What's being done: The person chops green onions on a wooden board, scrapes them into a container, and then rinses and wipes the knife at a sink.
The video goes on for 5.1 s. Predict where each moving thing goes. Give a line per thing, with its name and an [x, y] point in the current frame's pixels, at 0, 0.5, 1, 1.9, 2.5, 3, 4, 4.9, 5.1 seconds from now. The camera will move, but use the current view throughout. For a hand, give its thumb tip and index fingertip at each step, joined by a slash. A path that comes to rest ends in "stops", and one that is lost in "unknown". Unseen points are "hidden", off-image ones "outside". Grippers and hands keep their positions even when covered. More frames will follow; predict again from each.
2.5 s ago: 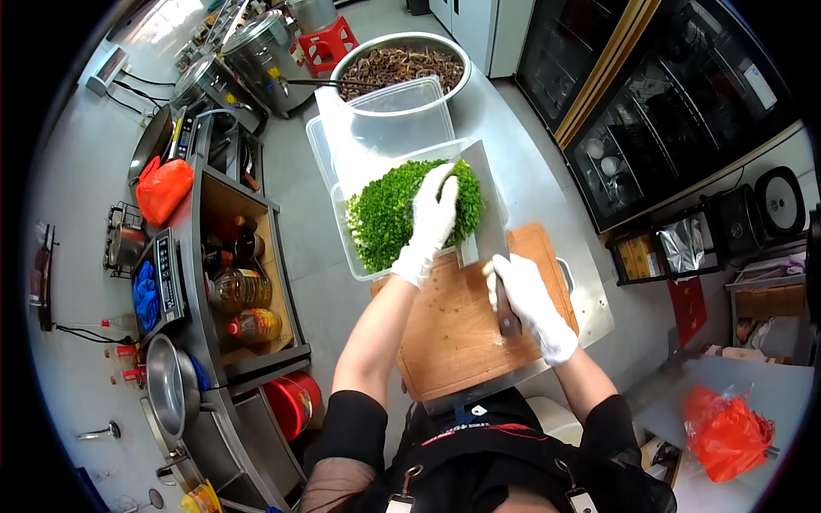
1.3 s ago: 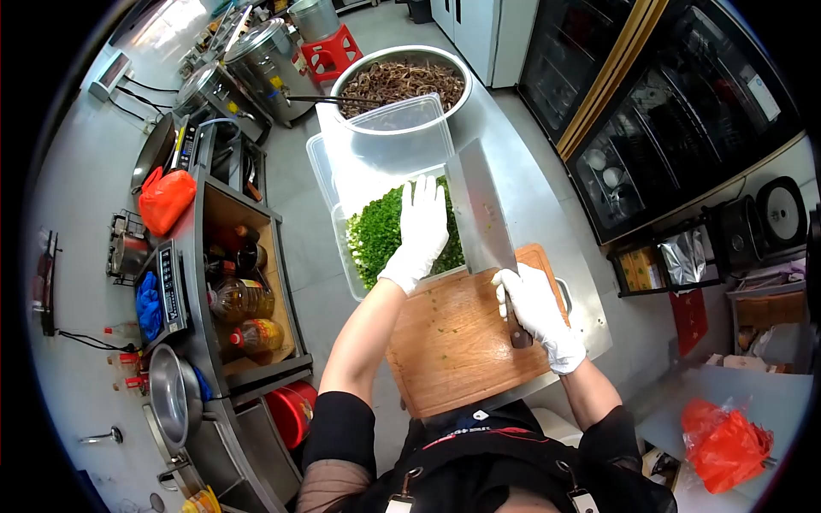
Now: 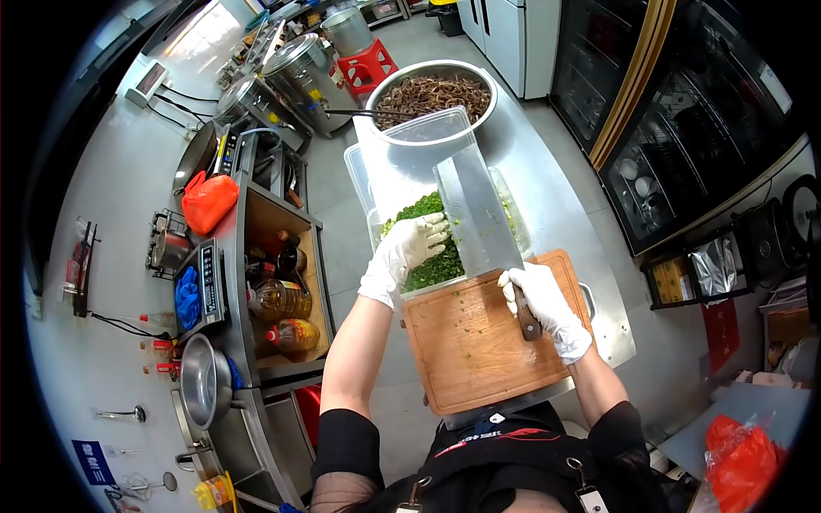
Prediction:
steel cleaver with wooden handle: [481, 224] [494, 222] [499, 217] [478, 224] [556, 323] [508, 327] [515, 334] [503, 338] [489, 348]
left hand: [434, 219]/[447, 214] [451, 243]/[473, 207] [481, 238]/[501, 206] [393, 210]/[442, 215] [416, 344]/[413, 326] [435, 323]/[416, 304] [454, 312]/[458, 287] [444, 340]/[428, 318] [462, 334]/[441, 314]
right hand: [510, 274]/[504, 287] [511, 269]/[506, 280] [511, 265]/[504, 276] [506, 267]/[503, 278] [581, 369]/[574, 379] [527, 369]/[522, 379] [537, 378]/[532, 387] [525, 383]/[520, 392] [513, 390]/[510, 399]

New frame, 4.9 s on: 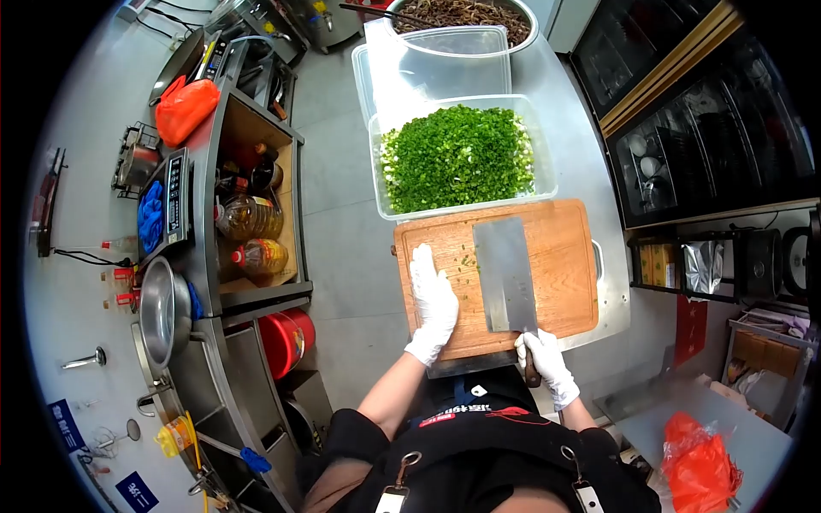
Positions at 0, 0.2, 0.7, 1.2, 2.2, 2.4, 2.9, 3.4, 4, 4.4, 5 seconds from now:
steel cleaver with wooden handle: [507, 283] [490, 292] [492, 223] [514, 174] [553, 178] [599, 239] [590, 313] [544, 304] [542, 303] [526, 314] [517, 279]
left hand: [443, 275]/[428, 247] [464, 272]/[444, 244] [454, 178]/[456, 157] [442, 160]/[465, 123] [452, 127]/[465, 96] [449, 192]/[469, 164] [446, 327]/[440, 300] [485, 311]/[477, 281] [466, 336]/[457, 307] [492, 336]/[466, 304] [508, 269]/[496, 229]
right hand: [525, 337]/[519, 346] [511, 343]/[506, 353] [516, 297]/[506, 310] [533, 241]/[525, 253] [571, 236]/[562, 251] [610, 298]/[602, 312] [593, 362]/[586, 370] [561, 352]/[555, 362] [563, 351]/[559, 361] [549, 360]/[545, 370] [535, 339]/[530, 353]

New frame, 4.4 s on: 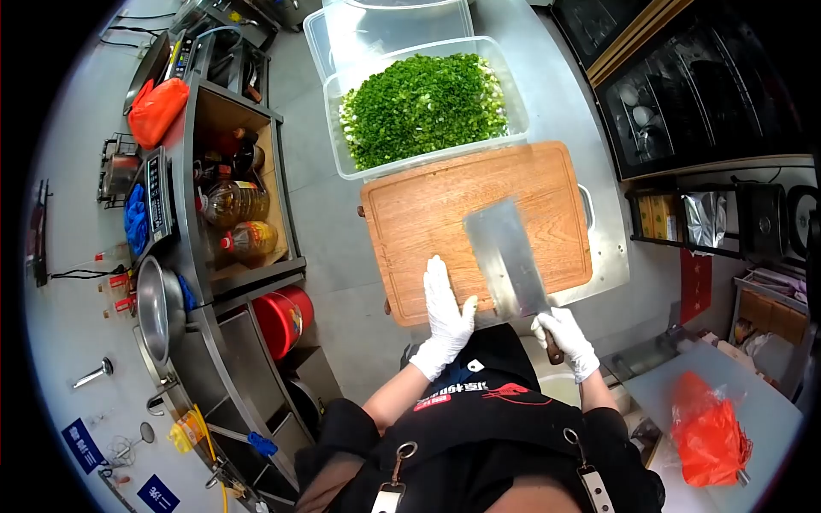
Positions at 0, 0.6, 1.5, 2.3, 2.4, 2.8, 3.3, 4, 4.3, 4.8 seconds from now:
steel cleaver with wooden handle: [511, 268] [488, 228] [448, 60] [529, 98] [541, 104] [513, 167] [269, 282] [195, 395] [195, 384] [202, 383]
left hand: [471, 294]/[438, 261] [474, 217]/[454, 172] [355, 78]/[362, 22] [386, 61]/[392, 54] [394, 56]/[393, 50] [307, 95]/[323, 81] [196, 358]/[187, 347] [173, 392]/[169, 394] [162, 374]/[158, 383] [166, 373]/[163, 377]
right hand: [539, 318]/[536, 330] [515, 295]/[510, 311] [512, 130]/[513, 130] [621, 157]/[619, 150] [633, 167]/[633, 159] [612, 206]/[602, 186] [336, 299]/[315, 292] [205, 386]/[197, 383] [202, 378]/[194, 379] [208, 380]/[201, 377]

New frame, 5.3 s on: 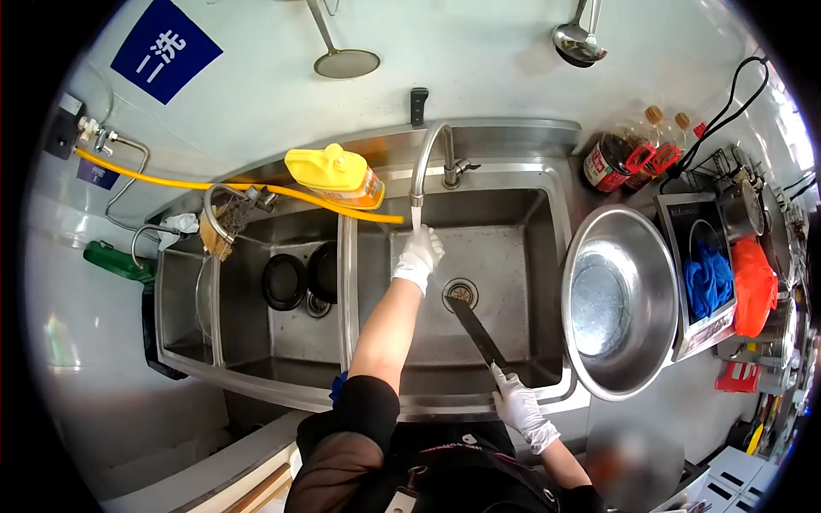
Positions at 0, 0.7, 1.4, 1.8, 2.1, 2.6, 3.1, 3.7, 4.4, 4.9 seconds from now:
steel cleaver with wooden handle: [480, 336] [452, 304] [407, 270] [413, 268] [434, 273] [418, 267] [420, 251] [453, 293] [444, 308] [520, 361]
curved steel faucet with lever: [436, 136] [436, 136] [436, 136] [436, 136] [436, 136] [436, 136] [436, 136] [436, 136] [436, 136] [418, 142]
left hand: [421, 225]/[432, 227] [391, 237]/[400, 239] [329, 274]/[338, 270] [414, 318]/[425, 280] [385, 263]/[371, 233] [424, 313]/[426, 284] [457, 320]/[442, 277] [416, 255]/[396, 235] [399, 232]/[404, 232] [490, 190]/[492, 175]
right hand: [495, 395]/[497, 364] [481, 361]/[467, 334] [454, 318]/[430, 302] [450, 313]/[445, 298] [465, 328]/[466, 305] [455, 312]/[449, 318] [456, 294]/[449, 300] [482, 335]/[480, 346] [482, 345]/[481, 360] [540, 424]/[531, 426]

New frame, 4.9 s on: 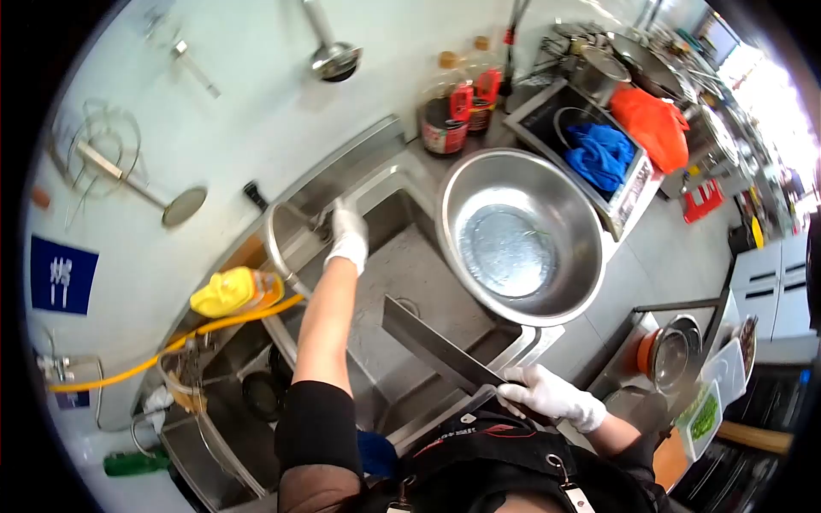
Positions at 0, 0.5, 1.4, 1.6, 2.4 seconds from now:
steel cleaver with wooden handle: [444, 350] [561, 238] [535, 241] [535, 241] hidden
curved steel faucet with lever: [277, 223] [266, 223] [276, 230] [285, 226] [298, 201]
left hand: [355, 221]/[352, 207] [321, 200]/[330, 191] [369, 302]/[393, 282] [248, 353]/[279, 362] [312, 228]/[306, 223]
right hand: [500, 388]/[498, 392] [572, 283]/[569, 273] [419, 222]/[415, 212] [339, 219]/[335, 212] [310, 211]/[308, 202]

